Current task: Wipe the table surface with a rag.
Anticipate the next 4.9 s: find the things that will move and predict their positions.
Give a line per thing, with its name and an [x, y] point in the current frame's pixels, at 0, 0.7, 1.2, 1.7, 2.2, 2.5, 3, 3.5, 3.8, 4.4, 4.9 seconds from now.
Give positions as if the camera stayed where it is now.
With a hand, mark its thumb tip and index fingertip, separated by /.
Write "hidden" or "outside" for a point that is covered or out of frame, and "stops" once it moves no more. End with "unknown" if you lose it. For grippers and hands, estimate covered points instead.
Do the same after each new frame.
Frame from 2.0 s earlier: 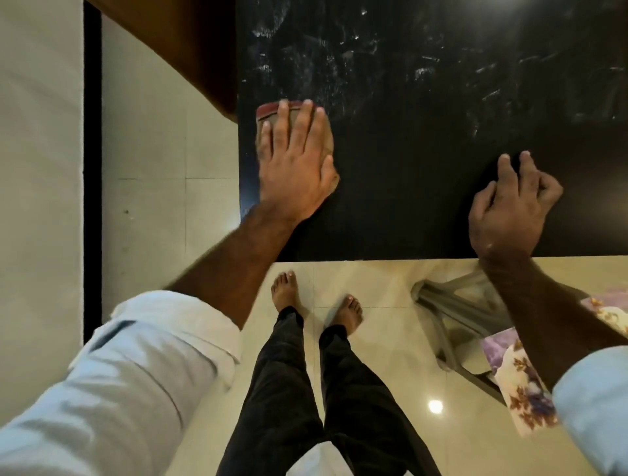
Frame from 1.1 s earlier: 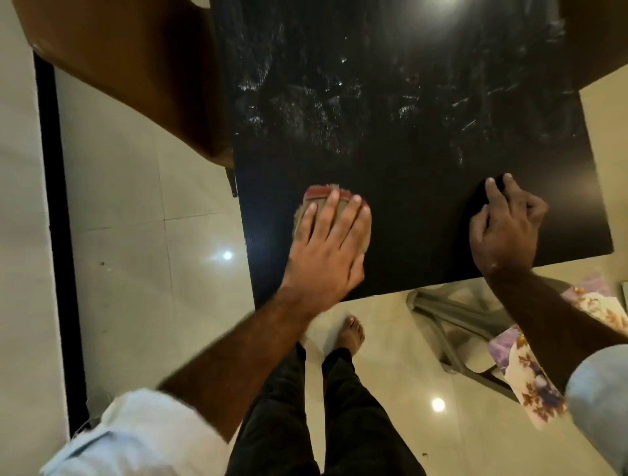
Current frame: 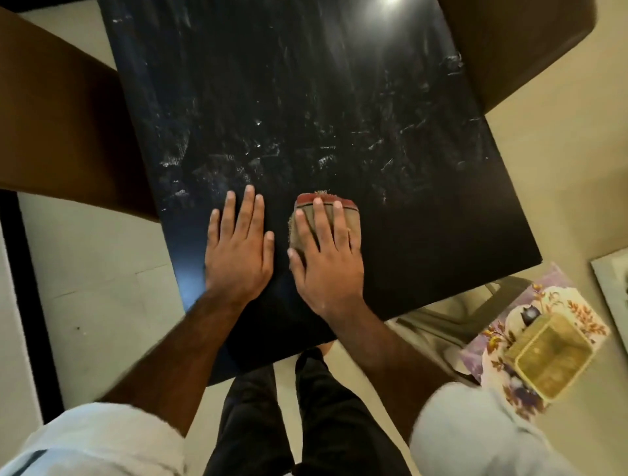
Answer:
brown rag with red stripe: [325, 233] [402, 227] [405, 227] [444, 178] [441, 141] [458, 210] [376, 208] [372, 195] [343, 293] [304, 247] [287, 268]
left hand: [268, 231]/[254, 194] [270, 229]/[252, 193] [302, 222]/[289, 182] [322, 220]/[312, 181] [320, 220]/[311, 182] [321, 219]/[311, 181] [311, 222]/[303, 182] [250, 233]/[234, 193] [238, 234]/[233, 194] [237, 238]/[233, 198] [326, 297]/[323, 247]
right hand: [293, 252]/[306, 211] [373, 238]/[387, 202] [375, 240]/[386, 205] [412, 189]/[428, 155] [408, 148]/[430, 119] [426, 219]/[445, 184] [346, 227]/[356, 190] [339, 207]/[357, 175] [312, 313]/[325, 274] [270, 265]/[284, 227] [358, 245]/[359, 219]

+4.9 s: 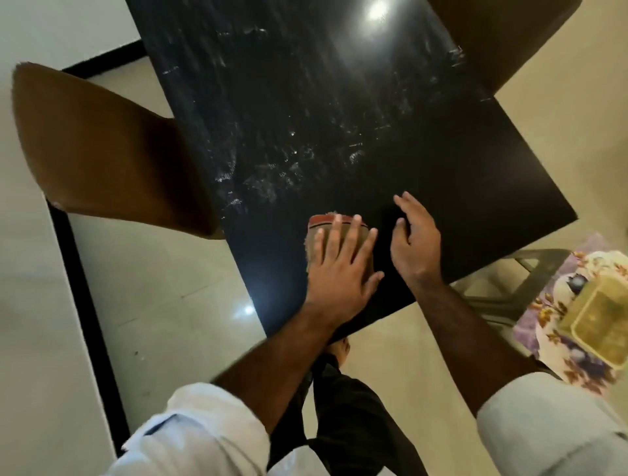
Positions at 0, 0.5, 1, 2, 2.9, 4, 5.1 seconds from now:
brown rag with red stripe: [339, 250] [239, 204] [215, 181] [306, 156] [274, 193] [306, 195] [406, 79]
left hand: [379, 271]/[369, 227] [269, 212]/[254, 178] [243, 192]/[226, 152] [328, 180]/[328, 138] [285, 224]/[298, 184] [284, 144]/[293, 119] [300, 139]/[307, 111]
right hand: [400, 221]/[398, 198] [334, 216]/[351, 194] [334, 207]/[355, 186] [349, 213]/[365, 196] [360, 212]/[390, 196] [272, 201]/[304, 176] [379, 85]/[403, 64]

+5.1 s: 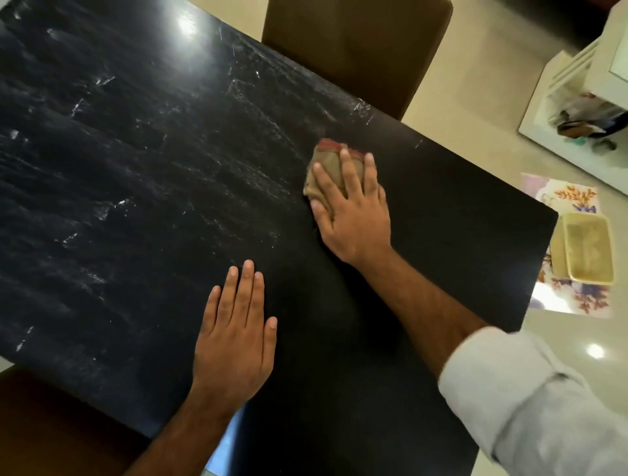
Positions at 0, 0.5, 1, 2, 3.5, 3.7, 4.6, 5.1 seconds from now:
brown rag with red stripe: [339, 180] [342, 106] [349, 219] [304, 188] [211, 358] [166, 394] [24, 308] [78, 364]
left hand: [269, 318]/[251, 275] [268, 319]/[249, 278] [269, 319]/[251, 276] [183, 361]/[145, 326] [253, 347]/[224, 301] [203, 375]/[172, 332] [56, 289]/[27, 247] [123, 357]/[102, 304]
right hand: [315, 202]/[324, 163] [312, 122]/[328, 90] [324, 245]/[333, 204] [276, 210]/[289, 172] [299, 309]/[286, 281] [291, 311]/[286, 279] [277, 313]/[281, 276] [278, 312]/[284, 275]

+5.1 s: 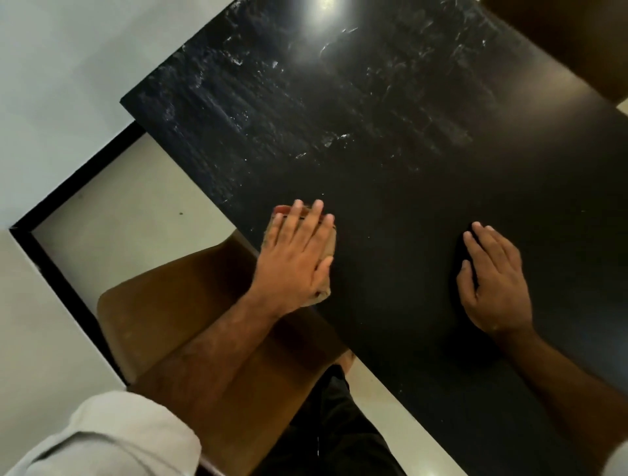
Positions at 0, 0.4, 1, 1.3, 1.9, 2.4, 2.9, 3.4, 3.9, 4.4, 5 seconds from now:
brown rag with red stripe: [299, 252] [382, 224] [367, 170] [411, 189] [436, 275] [411, 185] [440, 96] [523, 49] [528, 83] [481, 179] [387, 272]
left hand: [330, 258]/[327, 211] [418, 231]/[413, 185] [399, 167]/[389, 127] [414, 165]/[405, 118] [340, 183]/[337, 151] [342, 186]/[338, 151] [339, 189]/[336, 156] [338, 192]/[334, 160] [337, 191]/[333, 159] [339, 185]/[335, 154] [336, 190]/[336, 159]
right hand: [466, 261]/[473, 232] [466, 263]/[473, 232] [464, 262]/[472, 232] [470, 249]/[472, 225] [396, 282]/[418, 241] [382, 193]/[394, 158] [411, 98]/[431, 69] [498, 42]/[525, 22] [502, 74]/[530, 53] [454, 182]/[479, 147] [355, 278]/[372, 240]

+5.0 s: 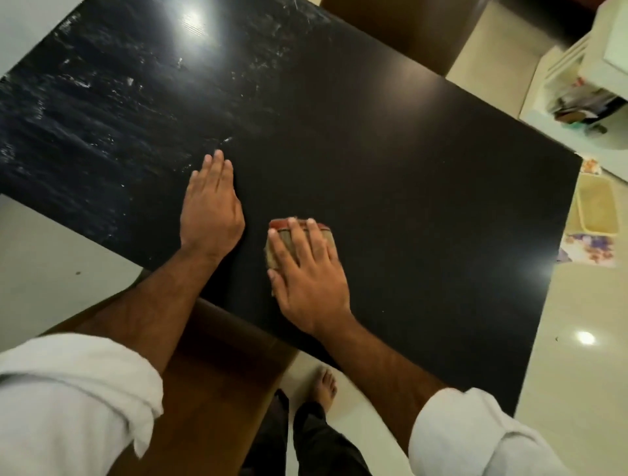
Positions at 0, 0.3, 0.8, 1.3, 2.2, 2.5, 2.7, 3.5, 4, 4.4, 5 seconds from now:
brown rag with red stripe: [301, 256] [337, 342] [364, 398] outside outside outside outside [123, 200] [123, 199] [80, 195] [90, 214]
left hand: [230, 191]/[223, 161] [223, 209]/[218, 175] [282, 360]/[273, 322] [8, 431]/[121, 401] outside outside outside outside/[28, 86] [47, 107]/[100, 92] stops
right hand: [273, 271]/[279, 230] [315, 369]/[308, 325] [364, 371]/[351, 347] [86, 459]/[78, 424] outside outside outside [108, 208]/[162, 195] [108, 179]/[154, 174] [67, 171]/[114, 171] [82, 192]/[128, 202]

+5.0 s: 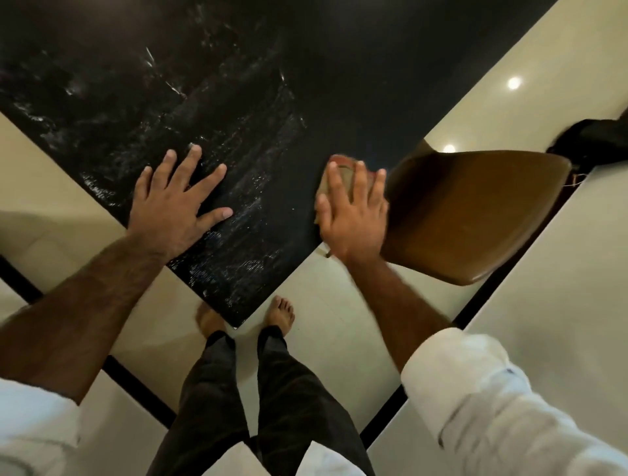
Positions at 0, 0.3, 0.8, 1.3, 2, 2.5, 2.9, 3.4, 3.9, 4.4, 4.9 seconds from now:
brown rag with red stripe: [346, 192] [334, 155] [334, 159] [328, 153] [309, 80] [294, 106] [212, 30] [227, 14] [264, 147] [263, 164] [248, 147]
left hand: [231, 208]/[220, 162] [229, 209]/[219, 164] [214, 218]/[199, 167] [212, 215]/[197, 164] [214, 185]/[181, 103] [215, 181]/[180, 99] [215, 183]/[181, 100] [214, 184]/[178, 101] [214, 186]/[176, 104] [308, 170]/[289, 132] [292, 152]/[264, 113]
right hand: [325, 194]/[343, 162] [309, 161]/[326, 131] [311, 163]/[329, 132] [305, 158]/[318, 129] [287, 88]/[298, 63] [273, 117]/[274, 81] [190, 41]/[188, 9] [204, 24]/outside [250, 158]/[242, 120] [322, 106]/[313, 86] [318, 114]/[308, 100]

